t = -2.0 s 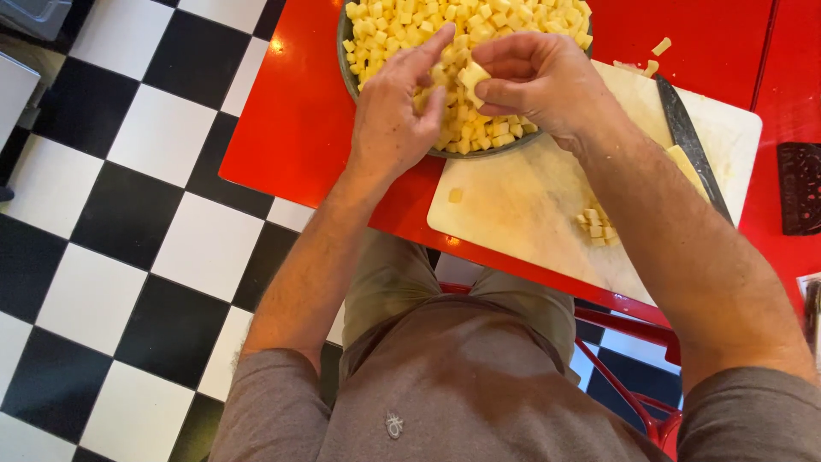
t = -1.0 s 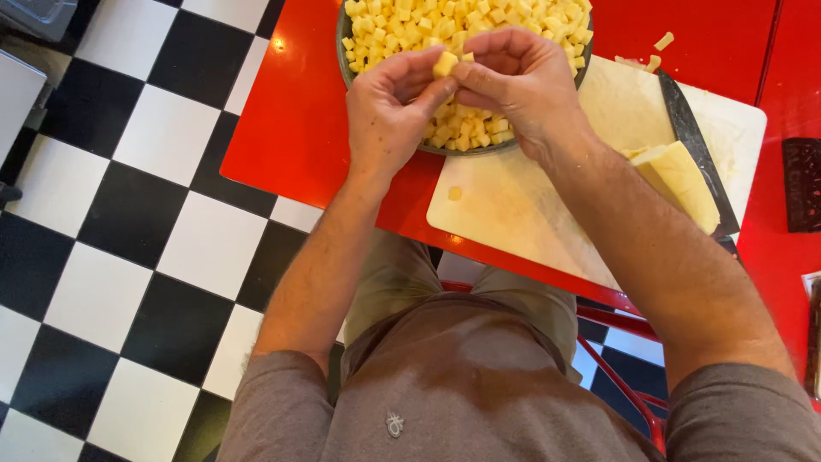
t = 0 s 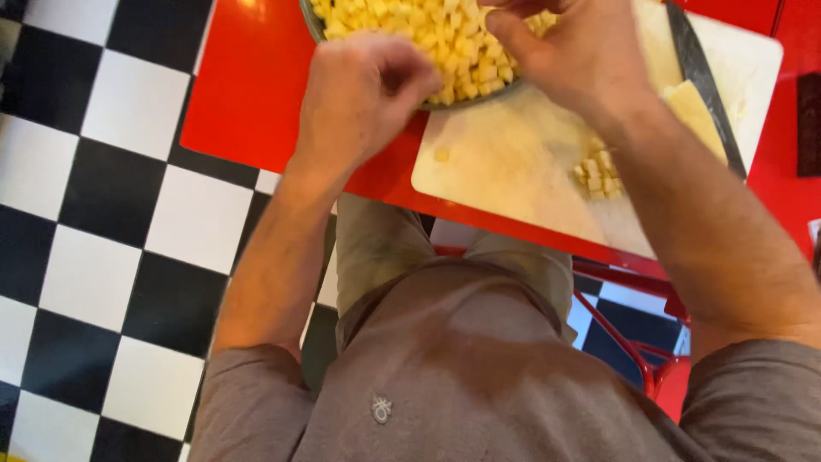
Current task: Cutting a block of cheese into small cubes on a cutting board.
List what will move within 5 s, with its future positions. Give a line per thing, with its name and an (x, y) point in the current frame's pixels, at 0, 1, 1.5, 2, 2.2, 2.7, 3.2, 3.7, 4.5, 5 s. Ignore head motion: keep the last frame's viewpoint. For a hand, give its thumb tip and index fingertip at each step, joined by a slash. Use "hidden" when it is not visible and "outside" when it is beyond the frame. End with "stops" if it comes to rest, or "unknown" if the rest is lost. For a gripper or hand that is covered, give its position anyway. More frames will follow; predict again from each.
larger clump of cheese cubes: (598, 175) (611, 155) (587, 61) outside outside outside outside outside outside outside
left hand: (435, 88)/(424, 75) (566, 172)/(571, 145) (535, 64)/(546, 16) outside outside outside outside outside outside outside
right hand: (500, 30)/(498, 9) (579, 177)/(601, 144) (581, 56)/(554, 51) outside outside outside outside outside outside outside

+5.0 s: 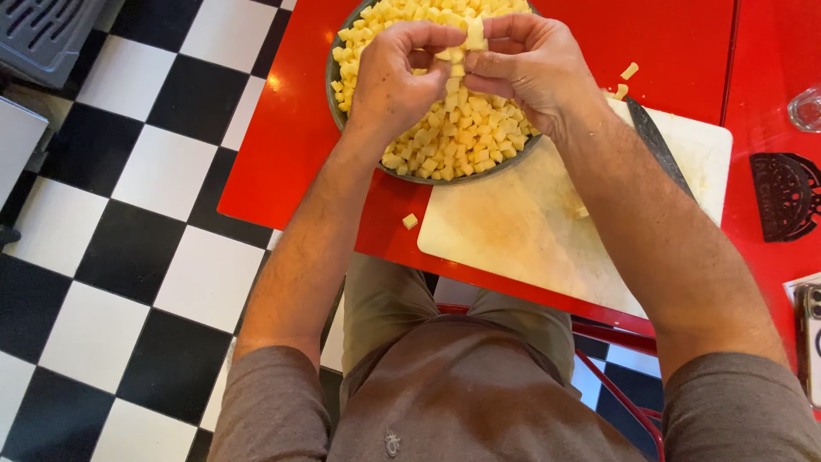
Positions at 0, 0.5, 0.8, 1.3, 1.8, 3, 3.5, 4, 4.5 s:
large black-handled kitchen knife: (665, 154) (665, 154) (665, 154) (665, 154) (665, 154) hidden (666, 213) (715, 227) (747, 239)
left hand: (446, 61)/(458, 34) (456, 55)/(460, 29) (457, 66)/(471, 28) (461, 57)/(448, 44) (413, 221)/(409, 206) (406, 178)/(394, 161) (535, 234)/(524, 224) (550, 176)/(579, 158) (561, 177)/(565, 169)
right hand: (472, 53)/(476, 32) (463, 66)/(467, 52) (465, 59)/(465, 40) (467, 48)/(478, 32) (563, 173)/(566, 146) unknown

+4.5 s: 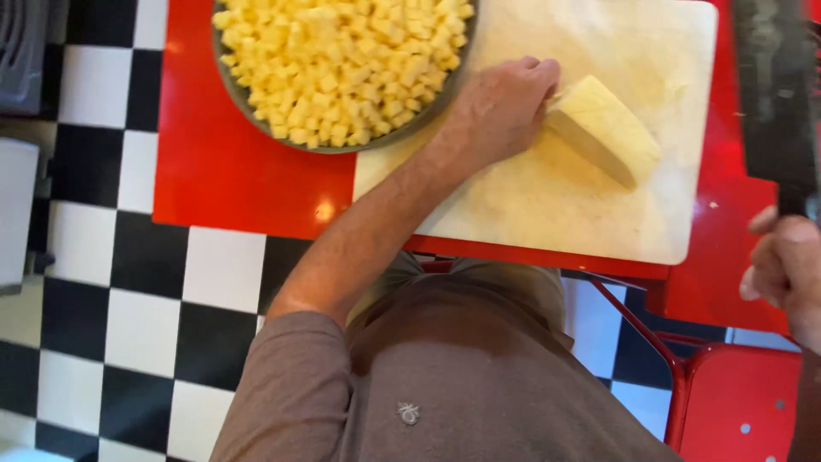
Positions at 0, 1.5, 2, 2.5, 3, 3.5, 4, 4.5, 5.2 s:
large black-handled kitchen knife: (780, 135) (647, 163) (631, 151) (613, 155) (609, 184) (623, 220) (730, 150) (692, 165) (701, 154)
flat cheese slice: hidden hidden hidden (560, 148) (554, 165) (577, 170) (546, 189) (526, 205) (526, 205)
left hand: (535, 97)/(538, 86) (617, 48)/(581, 55) (597, 55)/(554, 97) (576, 49)/(547, 92) (549, 45)/(527, 73) (573, 143)/(568, 107) (529, 173)/(524, 152) (656, 53)/(609, 55) (664, 63)/(599, 101)
right hand: (779, 218)/(753, 229) (680, 222)/(718, 218) (656, 227)/(696, 222) (632, 234)/(660, 222) (631, 220)/(659, 205) (634, 250)/(636, 279) (732, 224)/(723, 240) (698, 228)/(726, 229) (704, 225)/(750, 222)

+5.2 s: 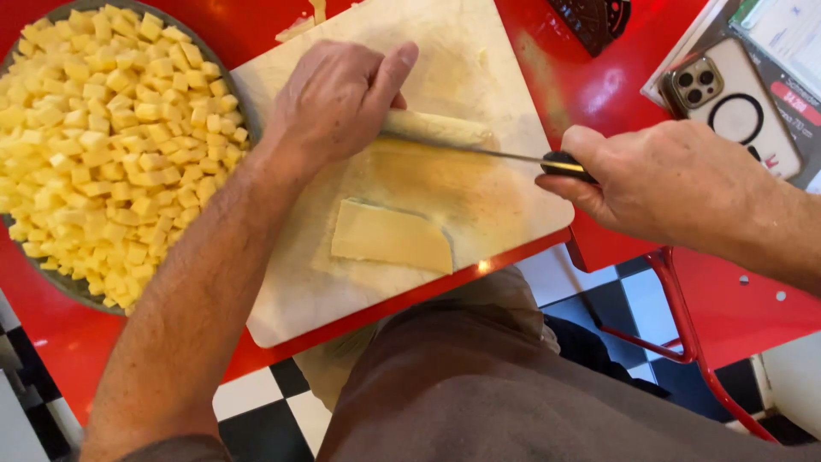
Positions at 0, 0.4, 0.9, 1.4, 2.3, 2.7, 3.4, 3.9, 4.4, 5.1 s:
large black-handled kitchen knife: (481, 151) (464, 155) (460, 152) (461, 172) (525, 174) (572, 201) (515, 209) (434, 290) (433, 288) (433, 230)
flat cheese slice: hidden hidden hidden (401, 161) (417, 292) (391, 278) (393, 278) (353, 284) stops
left hand: (413, 51)/(389, 106) (391, 50)/(382, 108) (386, 46)/(380, 99) (363, 53)/(376, 82) (394, 298)/(369, 275) (373, 283)/(334, 221) (369, 295)/(380, 234) (294, 301)/(290, 270) (299, 290)/(298, 261) (344, 303)/(334, 288)
right hand: (554, 188)/(601, 161) (544, 189)/(588, 166) (523, 186)/(554, 161) (521, 194)/(550, 166) (575, 250)/(571, 279) (614, 273)/(599, 285) (585, 294)/(594, 287) (522, 315)/(559, 297) (525, 319)/(555, 297) (519, 301)/(540, 324)

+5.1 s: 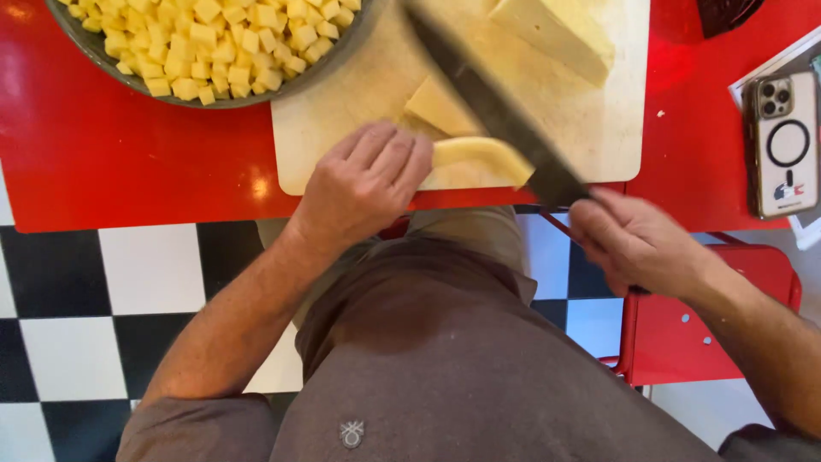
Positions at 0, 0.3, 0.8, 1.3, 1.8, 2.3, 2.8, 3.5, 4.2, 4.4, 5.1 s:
large black-handled kitchen knife: (513, 135) (523, 140) (520, 168) (506, 168) (586, 130) (529, 169) (515, 169) (515, 141) (533, 156) (529, 154) (513, 184)
bunch of cheese strips: (472, 151) (396, 166) (434, 191) stops
left hand: (421, 165)/(423, 141) (365, 173)/(367, 134) (380, 147)/(410, 83) (387, 142)/(403, 90) (405, 158)/(405, 139) (396, 164)/(416, 103) (390, 160)/(406, 94) (433, 142)/(445, 121) (401, 130)/(425, 75) (389, 135)/(423, 70) (403, 136)/(435, 81)
right hand: (578, 220)/(584, 251) (595, 222)/(616, 218) (580, 229)/(613, 221) (573, 223)/(604, 209) (621, 199)/(614, 234) (587, 231)/(619, 219) (580, 229)/(614, 214) (592, 213)/(588, 249) (593, 220)/(623, 204) (589, 218)/(623, 200) (569, 217)/(588, 246)

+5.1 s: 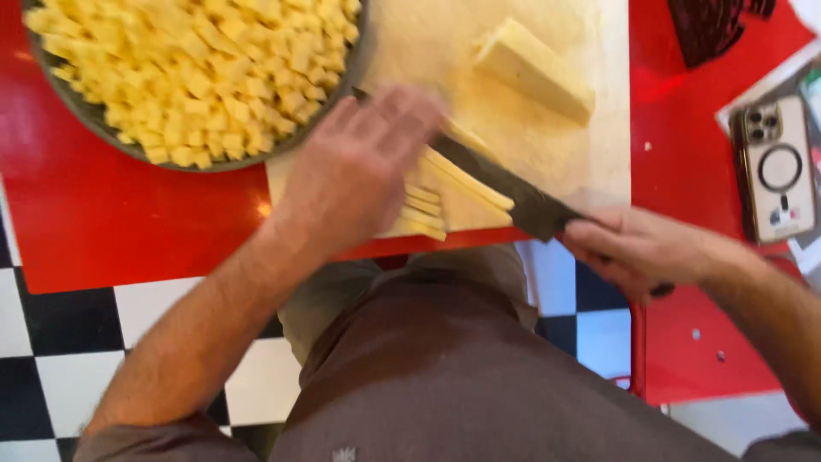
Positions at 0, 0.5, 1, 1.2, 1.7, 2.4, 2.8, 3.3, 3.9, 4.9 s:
large black-handled kitchen knife: (513, 196) (620, 128) (516, 160) (528, 162) (522, 161) (517, 176) (586, 135) (591, 129) (641, 133) (536, 166)
bunch of cheese strips: (421, 212) (413, 199) (418, 211) (418, 211) (418, 211) (418, 211) (406, 192) (435, 186) (397, 177) (476, 147)
left hand: (396, 155)/(424, 102) (393, 198)/(395, 161) (404, 173)/(417, 135) (390, 134)/(417, 87) (379, 134)/(415, 87) (430, 153)/(449, 128) (373, 210)/(385, 169) (419, 212)/(420, 169) (543, 169)/(553, 161) (492, 169)/(475, 121)
right hand: (571, 230)/(592, 258) (658, 201)/(640, 228) (590, 225)/(620, 211) (590, 222)/(620, 208) (581, 220)/(618, 204) (579, 217)/(588, 263) (627, 196)/(618, 231) (636, 198)/(623, 239) (671, 214)/(643, 250) (582, 256)/(605, 253)

